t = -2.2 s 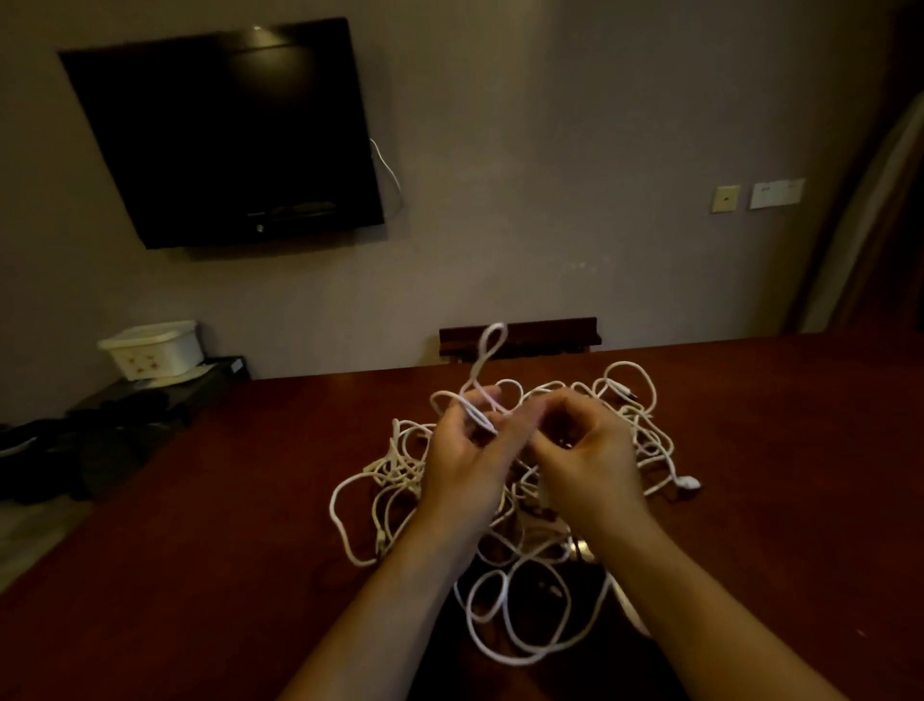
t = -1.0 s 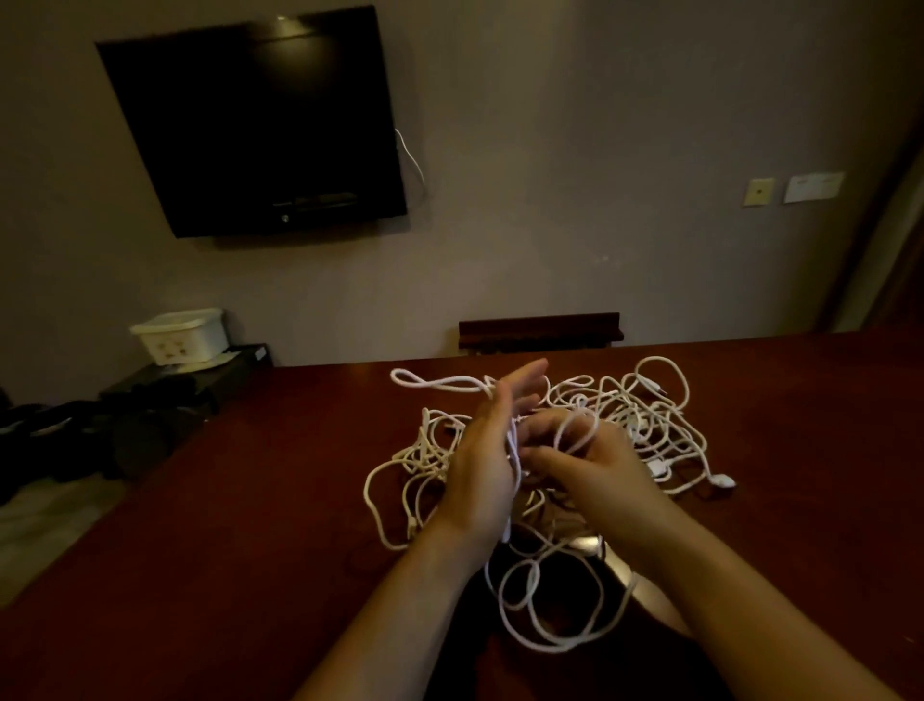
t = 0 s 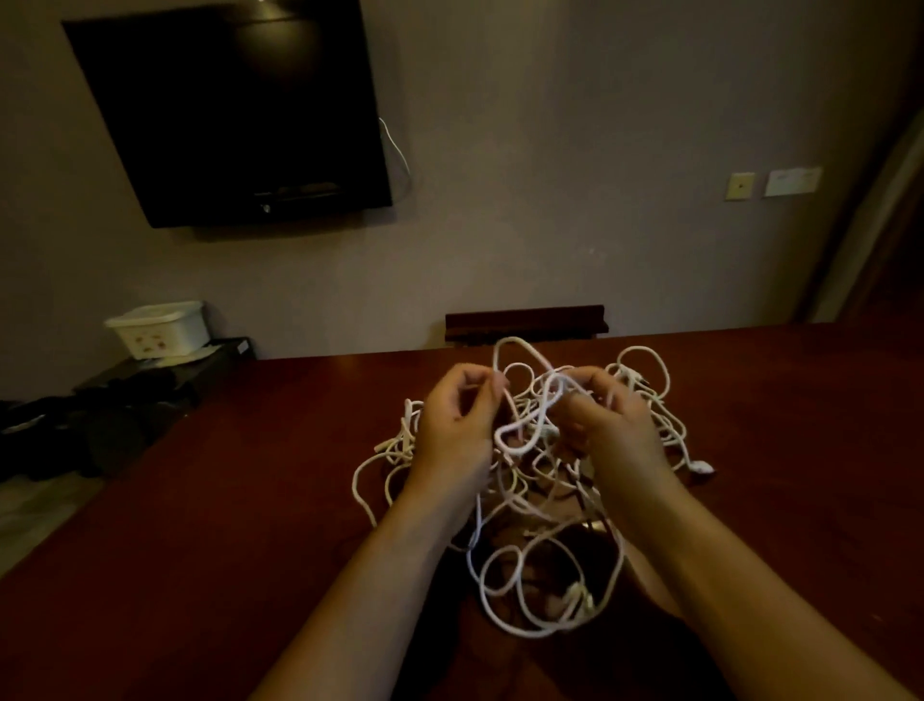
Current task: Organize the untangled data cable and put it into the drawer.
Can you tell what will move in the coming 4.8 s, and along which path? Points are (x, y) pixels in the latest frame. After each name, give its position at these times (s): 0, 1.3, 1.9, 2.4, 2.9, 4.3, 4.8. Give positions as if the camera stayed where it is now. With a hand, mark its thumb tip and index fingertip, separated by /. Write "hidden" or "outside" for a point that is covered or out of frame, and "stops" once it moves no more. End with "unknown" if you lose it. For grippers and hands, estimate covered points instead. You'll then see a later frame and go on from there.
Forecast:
white data cable: (534, 408) (563, 405) (520, 411) (561, 399) (550, 395) (583, 386) (569, 388)
left hand: (495, 374)/(509, 384) (414, 386)/(442, 416) (523, 428)/(456, 371) (431, 372)/(424, 397) (466, 378)/(457, 359) (515, 390)/(492, 369) (517, 412)/(522, 371)
right hand: (548, 392)/(540, 397) (621, 368)/(601, 372) (491, 464)/(489, 461) (585, 373)/(569, 388) (568, 377)/(542, 391) (571, 377)/(573, 382) (573, 373)/(546, 370)

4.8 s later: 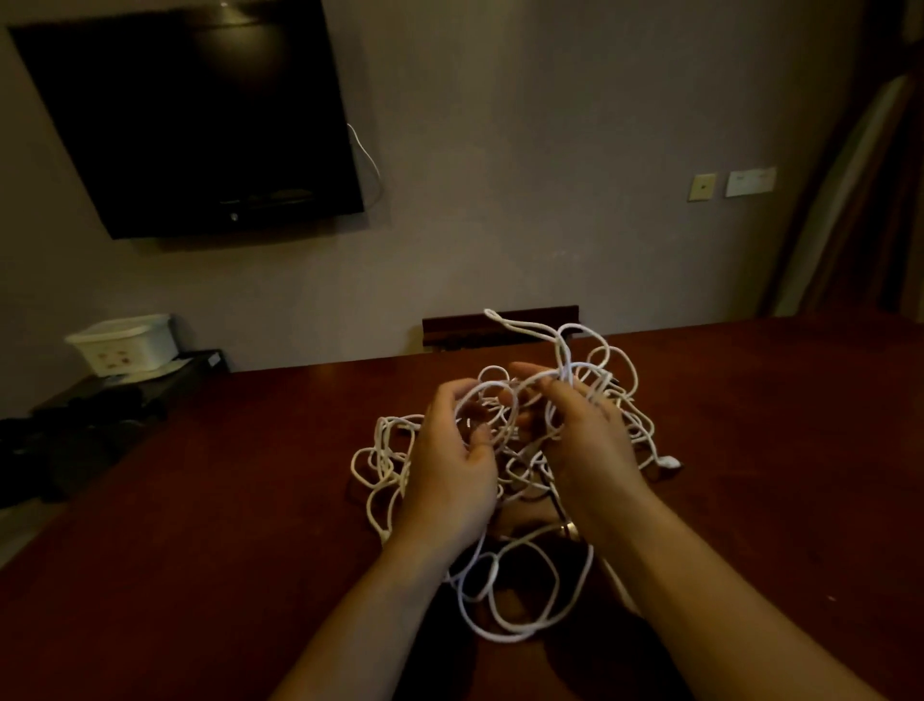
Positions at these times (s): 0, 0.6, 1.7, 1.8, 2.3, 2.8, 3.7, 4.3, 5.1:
white data cable: (537, 390) (498, 408) (493, 417) (490, 420) (500, 440) (445, 426) (472, 421) (455, 411) (430, 400)
left hand: (488, 417)/(491, 375) (488, 402)/(484, 402) (498, 425)/(483, 378) (502, 429)/(464, 367) (504, 440)/(500, 364) (425, 379)/(455, 387) (475, 403)/(500, 412) (476, 412)/(486, 403) (456, 374)/(473, 386)
right hand: (541, 375)/(514, 373) (539, 374)/(502, 393) (522, 397)/(515, 381) (517, 401)/(505, 382) (501, 415)/(488, 393) (479, 424)/(479, 393) (499, 424)/(520, 376) (495, 406)/(496, 386) (492, 402)/(486, 371)

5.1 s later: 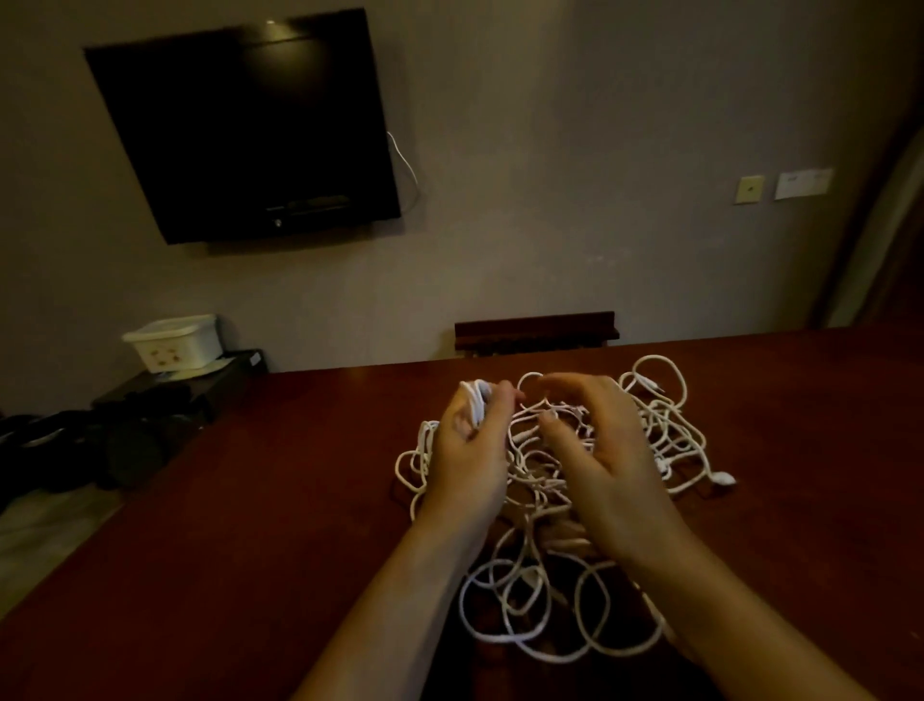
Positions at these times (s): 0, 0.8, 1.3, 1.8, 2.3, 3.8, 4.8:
white data cable: (479, 408) (535, 417) (561, 425) (466, 413) (464, 409) (501, 412) (510, 424)
left hand: (505, 382)/(522, 395) (540, 443)/(515, 364) (567, 448)/(562, 424) (457, 380)/(485, 402) (443, 373)/(469, 381) (541, 404)/(548, 436) (528, 413)/(530, 443)
right hand: (544, 412)/(536, 380) (524, 441)/(524, 381) (533, 428)/(539, 407) (538, 417)/(512, 431) (504, 469)/(489, 435) (579, 396)/(568, 365) (554, 418)/(542, 363)

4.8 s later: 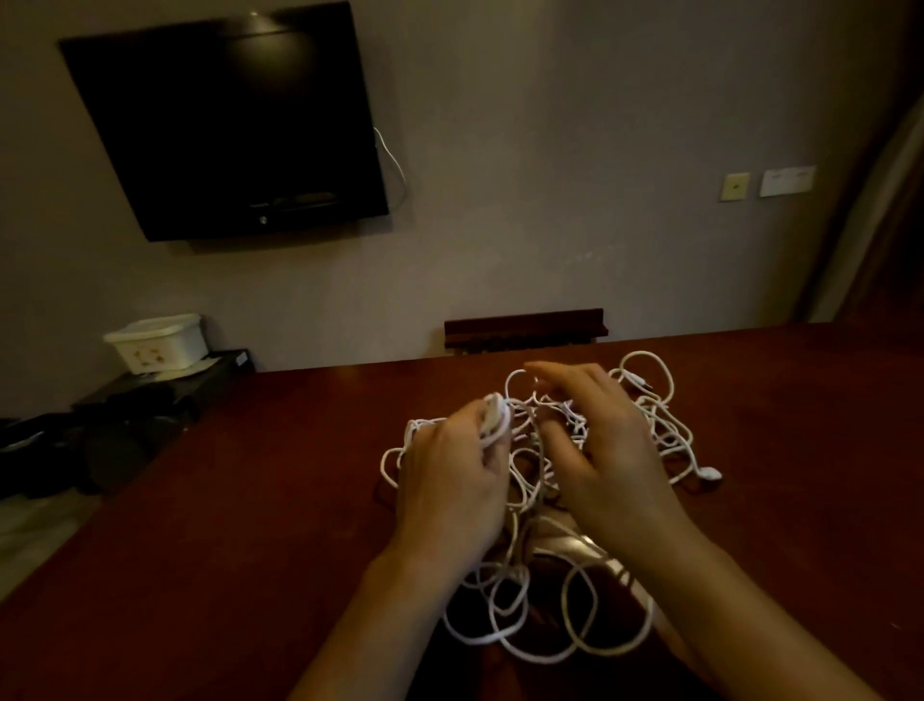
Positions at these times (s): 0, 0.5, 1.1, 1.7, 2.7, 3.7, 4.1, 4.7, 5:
white data cable: (495, 421) (457, 403) (435, 411) (488, 424) (446, 415) (476, 421) (471, 426) (435, 417) (464, 422)
left hand: (513, 409)/(516, 440) (481, 370)/(498, 403) (456, 359)/(475, 393) (517, 396)/(530, 422) (443, 371)/(474, 389) (483, 370)/(530, 397) (470, 377)/(497, 405) (421, 371)/(442, 375) (456, 380)/(482, 376)
right hand: (540, 414)/(528, 359) (506, 441)/(497, 431) (508, 417)/(501, 470) (521, 426)/(499, 410) (492, 454)/(487, 447) (508, 435)/(498, 400) (519, 411)/(501, 392) (510, 435)/(495, 424) (521, 421)/(510, 399)

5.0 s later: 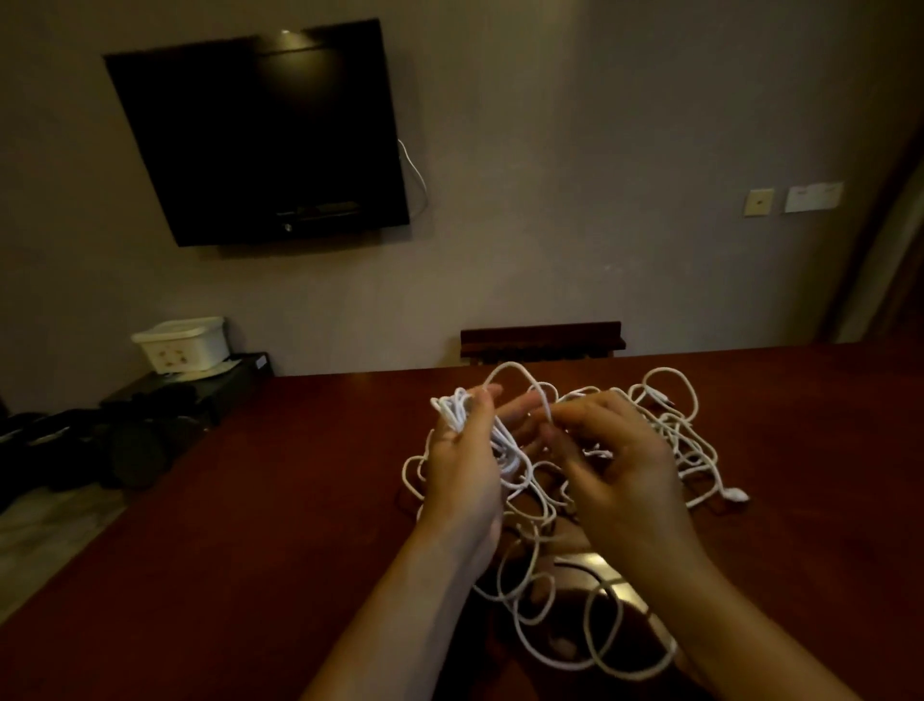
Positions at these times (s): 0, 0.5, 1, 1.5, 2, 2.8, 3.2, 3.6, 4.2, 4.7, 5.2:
white data cable: (488, 434) (440, 415) (478, 417) (463, 418) (494, 420) (424, 415) (476, 436) (475, 426) (520, 450) (541, 454) (561, 435)
left hand: (481, 391)/(506, 388) (425, 370)/(459, 383) (504, 386)/(517, 418) (484, 387)/(493, 422) (526, 389)/(554, 413) (402, 354)/(439, 370) (471, 376)/(495, 405) (504, 397)/(515, 433) (509, 382)/(526, 441) (516, 413)/(531, 440) (568, 413)/(562, 429)
right hand: (546, 434)/(535, 412) (522, 464)/(520, 429) (548, 429)/(554, 410) (540, 425)/(523, 436) (525, 452)/(536, 400) (516, 493)/(496, 441) (539, 439)/(546, 422) (551, 422)/(540, 402) (566, 429)/(548, 428) (531, 436)/(508, 426) (574, 406)/(547, 414)

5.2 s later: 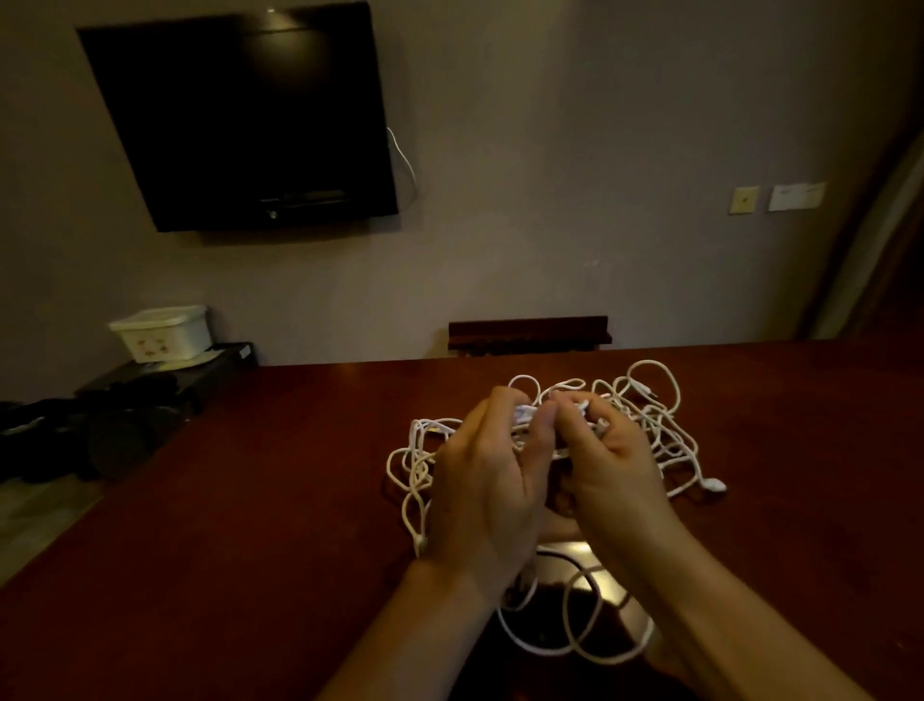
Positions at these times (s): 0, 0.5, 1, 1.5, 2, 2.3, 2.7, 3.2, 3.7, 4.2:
white data cable: (546, 425) (549, 434) (552, 434) (479, 417) (484, 412) (510, 414) (476, 400) (515, 451) (497, 403) (509, 442)
left hand: (553, 403)/(547, 419) (538, 398)/(542, 432) (531, 396)/(552, 435) (444, 381)/(461, 416) (450, 378)/(471, 408) (486, 386)/(503, 413) (438, 375)/(462, 400) (512, 414)/(511, 441) (459, 373)/(484, 411) (502, 401)/(498, 427)
right hand: (559, 397)/(532, 404) (551, 403)/(531, 422) (555, 405)/(551, 441) (497, 449)/(508, 417) (525, 436)/(525, 420) (547, 423)/(537, 397) (494, 468)/(474, 444) (532, 435)/(517, 404) (508, 458)/(480, 435) (519, 442)/(516, 430)

